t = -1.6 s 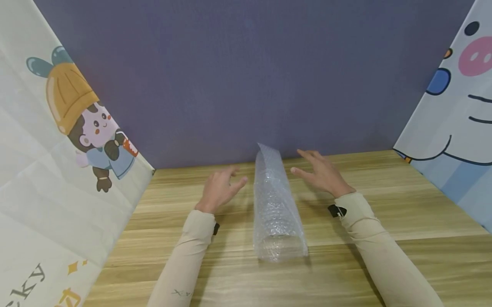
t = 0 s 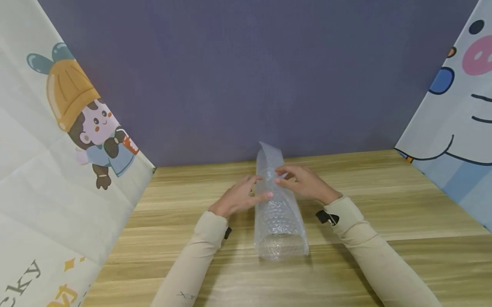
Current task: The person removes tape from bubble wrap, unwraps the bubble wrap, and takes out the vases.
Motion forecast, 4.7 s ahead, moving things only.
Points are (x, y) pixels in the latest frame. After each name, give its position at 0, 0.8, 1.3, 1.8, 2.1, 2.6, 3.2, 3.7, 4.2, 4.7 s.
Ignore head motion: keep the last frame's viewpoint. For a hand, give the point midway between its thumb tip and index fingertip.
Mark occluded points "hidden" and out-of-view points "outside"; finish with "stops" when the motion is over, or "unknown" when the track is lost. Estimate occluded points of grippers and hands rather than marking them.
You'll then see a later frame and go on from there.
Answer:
right hand: (277, 176) (276, 184) (277, 186) (278, 185) (279, 185) (277, 185) (276, 184) (276, 183) (277, 183) (280, 183)

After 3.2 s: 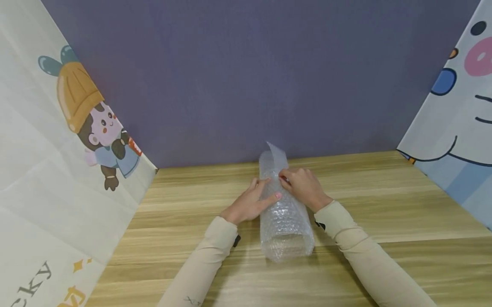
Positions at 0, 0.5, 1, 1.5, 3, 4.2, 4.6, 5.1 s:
clear bubble wrap sheet: (283, 207) (283, 207) (284, 207) (284, 207) (291, 207) (297, 206) stops
right hand: (282, 178) (283, 178) (284, 178) (287, 177) (295, 173) (307, 179) (312, 180) (316, 181)

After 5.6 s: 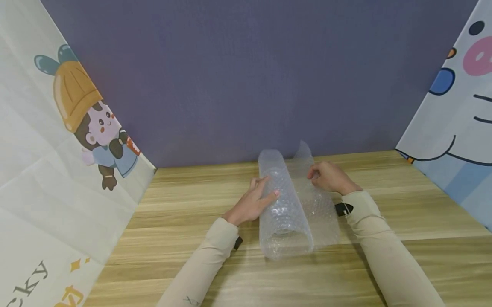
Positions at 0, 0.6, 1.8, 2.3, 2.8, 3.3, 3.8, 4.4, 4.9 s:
clear bubble wrap sheet: (294, 204) (296, 205) (302, 193) (302, 193) (298, 205) (301, 194) (301, 196) (302, 193) (300, 200)
left hand: (276, 183) (276, 182) (281, 171) (281, 171) (276, 181) (279, 171) (280, 173) (283, 170) (285, 182)
right hand: (316, 180) (318, 180) (320, 172) (322, 169) (310, 178) (305, 186) (304, 190) (305, 186) (304, 192)

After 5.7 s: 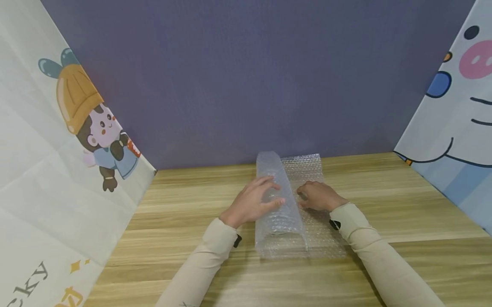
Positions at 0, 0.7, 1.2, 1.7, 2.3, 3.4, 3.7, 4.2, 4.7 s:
left hand: (284, 196) (277, 193) (269, 193) (263, 194) (261, 194) (289, 218) (288, 229) (285, 225) (280, 213)

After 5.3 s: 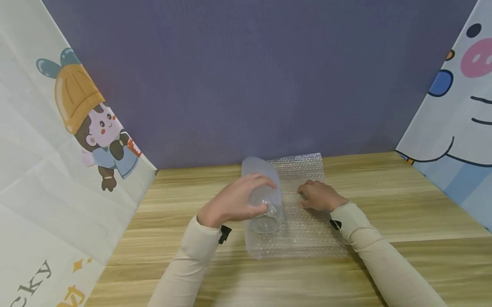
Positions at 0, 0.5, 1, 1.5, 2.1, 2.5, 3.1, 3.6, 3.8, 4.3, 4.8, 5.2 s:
clear bubble wrap sheet: (288, 207) (287, 207) (287, 207) (283, 212) (281, 212) (279, 212) (277, 213) (275, 212) (273, 212) (272, 212) stops
left hand: (273, 198) (267, 189) (261, 182) (250, 184) (245, 185) (245, 187) (237, 182) (232, 185) (231, 187) (226, 188) (217, 191) (210, 192)

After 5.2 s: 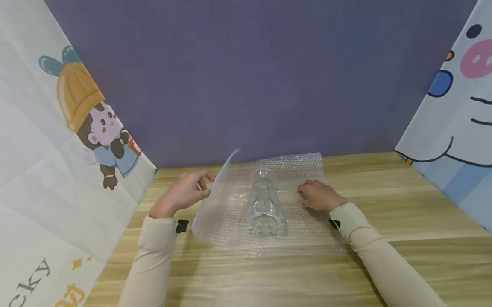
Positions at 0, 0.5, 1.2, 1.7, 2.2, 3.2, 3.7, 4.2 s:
left hand: (212, 188) (204, 191) (189, 196) (186, 202) (187, 205) (205, 183) (238, 200) (242, 208)

